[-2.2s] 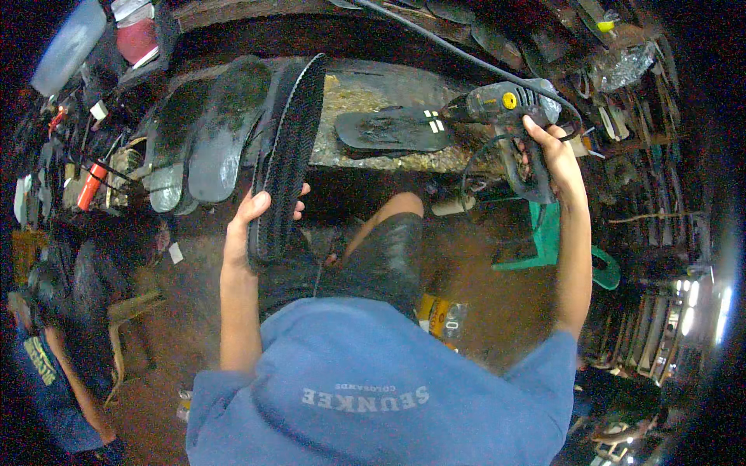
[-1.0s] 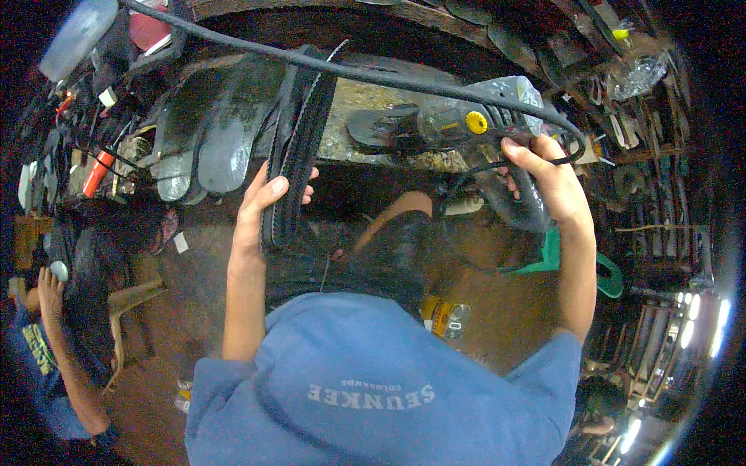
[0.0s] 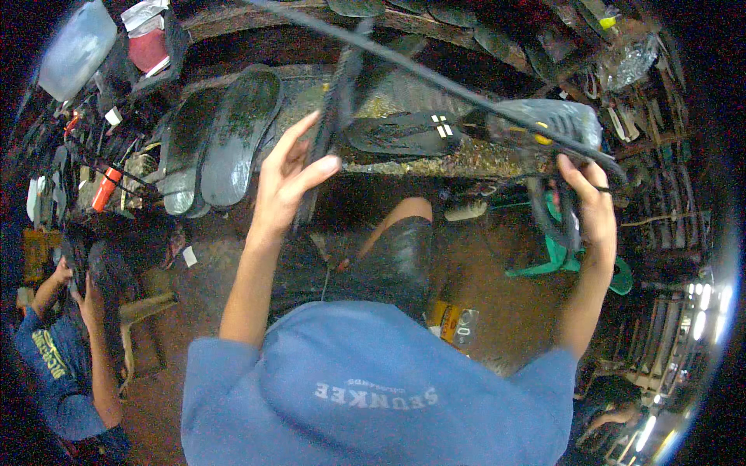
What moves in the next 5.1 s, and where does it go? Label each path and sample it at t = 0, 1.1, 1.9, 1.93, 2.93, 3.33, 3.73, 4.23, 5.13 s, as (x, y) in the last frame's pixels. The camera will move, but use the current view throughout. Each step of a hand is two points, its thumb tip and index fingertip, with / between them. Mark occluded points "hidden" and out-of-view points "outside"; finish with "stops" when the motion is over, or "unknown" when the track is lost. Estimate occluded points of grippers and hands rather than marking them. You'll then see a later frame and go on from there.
grey heat gun with yellow dial: (545, 130) (572, 162) (569, 191) (570, 192) (565, 173) (573, 174) (575, 178) (594, 168) (536, 142)
bunch of black sandal soles: (336, 111) (218, 99) (203, 140) stops
black sandal with white tabs: (402, 134) (218, 116) hidden hidden hidden hidden hidden hidden hidden
black rubber outsole: hidden hidden outside outside outside outside outside outside (388, 120)
black rubber outsole: hidden hidden hidden hidden hidden outside outside (319, 35) (362, 134)
left hand: (333, 162)/(318, 119) (209, 160)/(163, 112) outside outside outside outside outside outside (369, 144)/(363, 145)
right hand: (563, 158)/(558, 160) (597, 198)/(593, 195) (585, 230)/(583, 217) (584, 232)/(582, 218) (581, 209)/(575, 204) (585, 210)/(580, 200) (589, 214)/(583, 203) (611, 200)/(600, 204) (554, 164)/(550, 169)

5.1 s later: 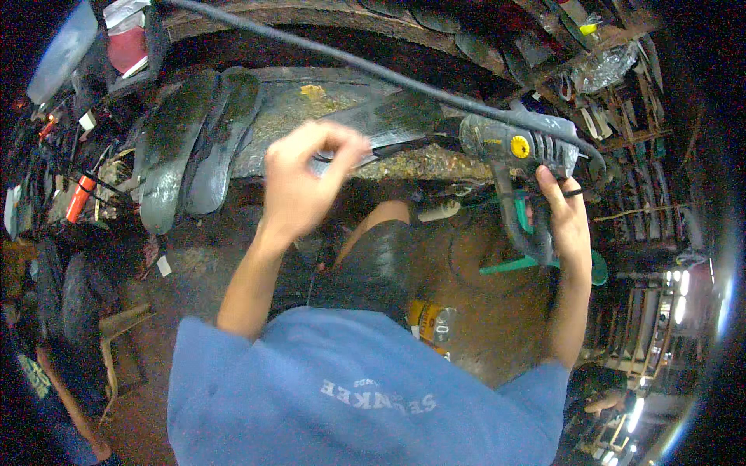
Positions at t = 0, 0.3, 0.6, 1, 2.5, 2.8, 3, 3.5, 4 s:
grey heat gun with yellow dial: (519, 144) (510, 122) (510, 111) (498, 84) (440, 102) (491, 97) (495, 89) (503, 103) (511, 125)
black rubber outsole: (385, 120) (385, 120) (385, 120) (385, 120) (385, 120) (385, 120) (385, 120) (390, 115) (341, 75)
black rubber outsole: (334, 128) (344, 160) stops
left hand: (353, 151)/(346, 152) outside outside (317, 224)/(317, 223) (293, 210)/(293, 210) (294, 209)/(296, 207) (324, 221)/(318, 206) (384, 151)/(378, 91) (346, 81)/(320, 47)
right hand: (538, 167)/(532, 170) (528, 137)/(526, 152) (529, 123)/(529, 143) (512, 93)/(512, 121) (467, 124)/(466, 119) (505, 110)/(509, 124) (508, 101)/(511, 115) (516, 120)/(514, 131) (529, 152)/(525, 147)

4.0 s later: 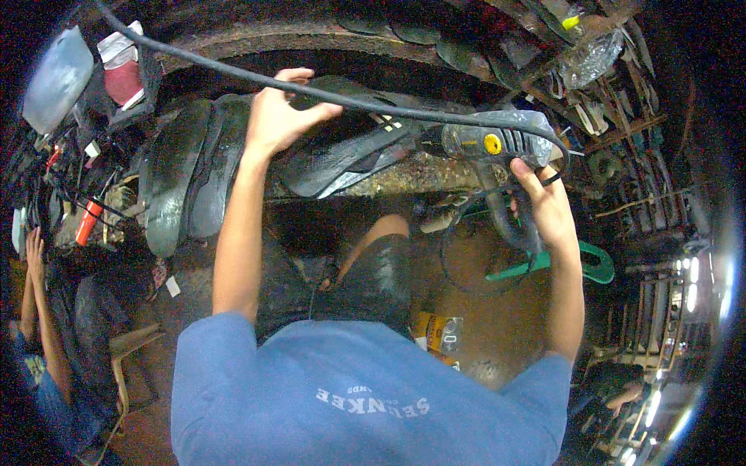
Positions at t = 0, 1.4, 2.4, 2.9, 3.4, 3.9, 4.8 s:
grey heat gun with yellow dial: (495, 140) (432, 94) (391, 150) (445, 125) (411, 131) (436, 138) (479, 161)
black rubber outsole: (326, 107) (250, 213) (254, 216) (260, 209) (265, 207) (284, 163) (341, 123)
black sandal with white tabs: (350, 151) (350, 151) (350, 151) (350, 151) (350, 151) (350, 151) (370, 134)
left hand: (334, 110)/(309, 78) (238, 278)/(252, 218) (243, 273)/(254, 216) (249, 271)/(254, 214) (258, 270)/(259, 212) (297, 207)/(281, 148) (326, 155)/(307, 112)
right hand: (514, 164)/(512, 159) (452, 103)/(460, 119) (422, 168)/(421, 163) (469, 141)/(473, 153) (437, 149)/(437, 148) (467, 159)/(466, 161) (496, 181)/(493, 181)

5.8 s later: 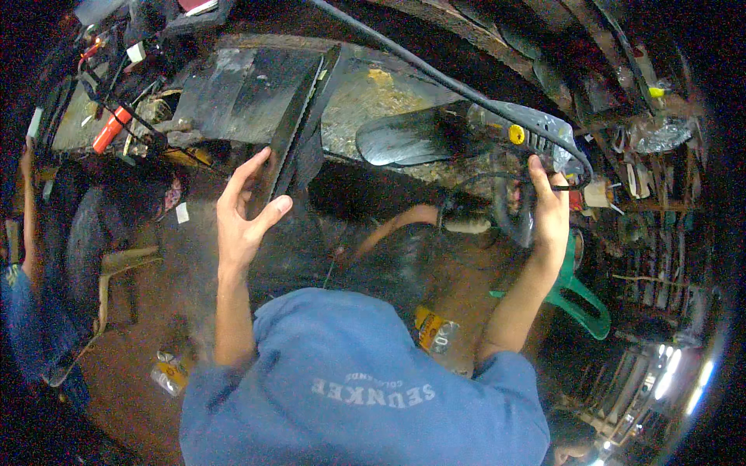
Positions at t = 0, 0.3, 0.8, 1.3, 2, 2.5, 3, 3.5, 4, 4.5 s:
grey heat gun with yellow dial: (519, 135) (489, 140) (461, 161) (546, 175) (571, 195) (587, 210) (557, 167) (557, 135) (534, 129) (496, 141)
black rubber outsole: (291, 130) (287, 133) (292, 132) (329, 116) (474, 94) (457, 103) (303, 85) (274, 151) (284, 151) (298, 153)
black sandal with white tabs: (309, 130) (302, 134) (309, 134) (362, 111) (526, 110) (455, 84) (354, 67) (307, 115) (311, 127) (326, 124)
black rubber outsole: (417, 135) (417, 135) (417, 135) (417, 135) (417, 135) (452, 136) (338, 108) (311, 151) (319, 155) (329, 156)
left hand: (289, 201)/(267, 152) (286, 200)/(263, 154) (294, 194)/(273, 150) (322, 181)/(304, 132) (442, 144)/(434, 93) (441, 124)/(440, 82) (300, 112)/(322, 114) (267, 180)/(312, 169) (277, 186)/(319, 176) (292, 184)/(325, 173)
right hand: (533, 155)/(528, 162) (509, 163)/(504, 166) (488, 194)/(484, 183) (554, 199)/(550, 198) (577, 224)/(568, 227) (595, 241)/(584, 245) (569, 183)/(561, 190) (571, 146)/(559, 163) (550, 145)/(543, 161) (518, 162)/(510, 162)

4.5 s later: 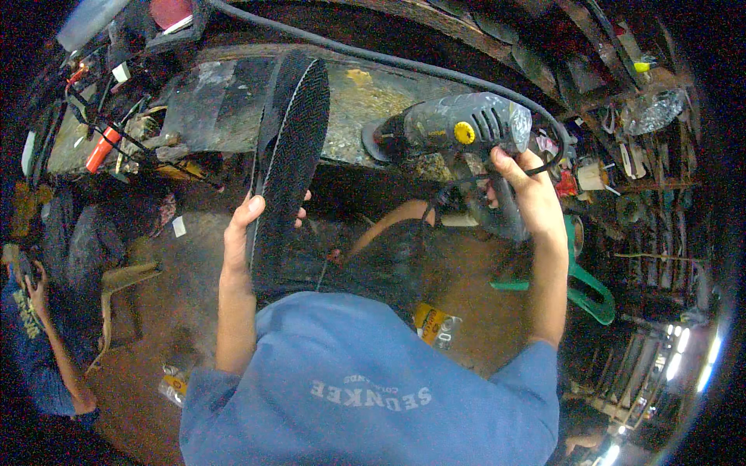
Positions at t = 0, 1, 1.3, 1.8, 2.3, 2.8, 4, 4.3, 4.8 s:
grey heat gun with yellow dial: (466, 129) (506, 127) (512, 151) (569, 234) (535, 196) (519, 196) (524, 231) (522, 224) (584, 169)
black rubber outsole: (263, 163) (287, 140) (340, 97) (434, 122) (260, 69) hidden (199, 101) stops
black sandal with white tabs: (273, 134) (307, 116) (362, 85) hidden hidden hidden hidden hidden hidden
black rubber outsole: (291, 163) (321, 135) (388, 75) hidden hidden hidden hidden hidden hidden
black sandal with white tabs: (390, 137) (390, 137) (390, 137) (445, 137) (274, 80) hidden hidden hidden hidden
black rubber outsole: hidden hidden hidden hidden hidden (540, 32) (508, 21) outside (411, 120)
stack of black sandal soles: hidden hidden hidden hidden hidden hidden (506, 25) outside (447, 138)
left hand: (258, 195)/(293, 180) (301, 171)/(297, 135) (362, 146)/(335, 95) (421, 161)/(443, 94) (257, 122)/(225, 64) (376, 40)/outside (514, 15)/(496, 6) outside (401, 134)/(398, 85)
right hand: (491, 149)/(485, 149) (528, 148)/(521, 153) (535, 180)/(528, 170) (577, 262)/(566, 264) (538, 238)/(523, 229) (514, 233)/(512, 219) (517, 260)/(515, 252) (515, 255)/(513, 247) (589, 202)/(580, 204)

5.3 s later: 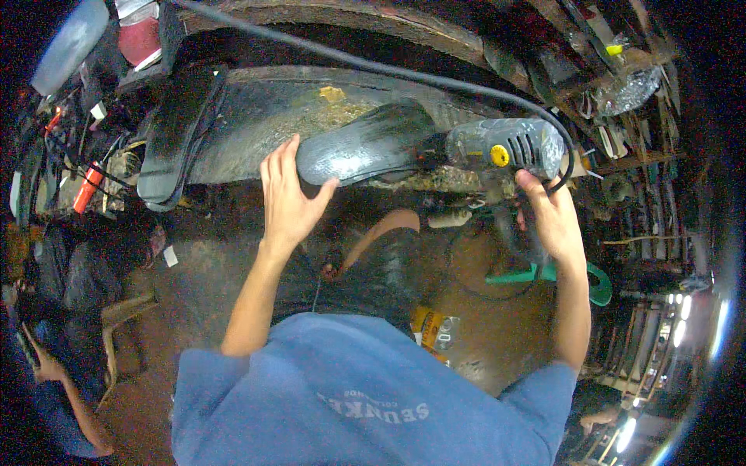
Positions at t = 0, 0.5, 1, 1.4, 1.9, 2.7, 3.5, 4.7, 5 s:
grey heat gun with yellow dial: (504, 150) (492, 109) (437, 118) (401, 142) (476, 154) (510, 145) (510, 131) (502, 149) (492, 151)
black rubber outsole: (367, 143) (348, 155) (348, 155) (348, 155) (348, 155) (381, 135) (245, 193) (243, 163) (315, 106)
left hand: (332, 178)/(298, 136) (300, 194)/(276, 161) (261, 187)/(274, 163) (242, 189)/(260, 167) (273, 180)/(267, 161) (371, 167)/(367, 88) (222, 200)/(243, 172) (232, 184)/(252, 156) (312, 131)/(308, 85)
right hand: (518, 172)/(514, 177) (505, 125)/(506, 143) (467, 142)/(462, 142) (439, 172)/(436, 168) (497, 183)/(494, 178) (527, 168)/(522, 174) (521, 147)/(517, 163) (515, 172)/(514, 177) (521, 171)/(512, 180)

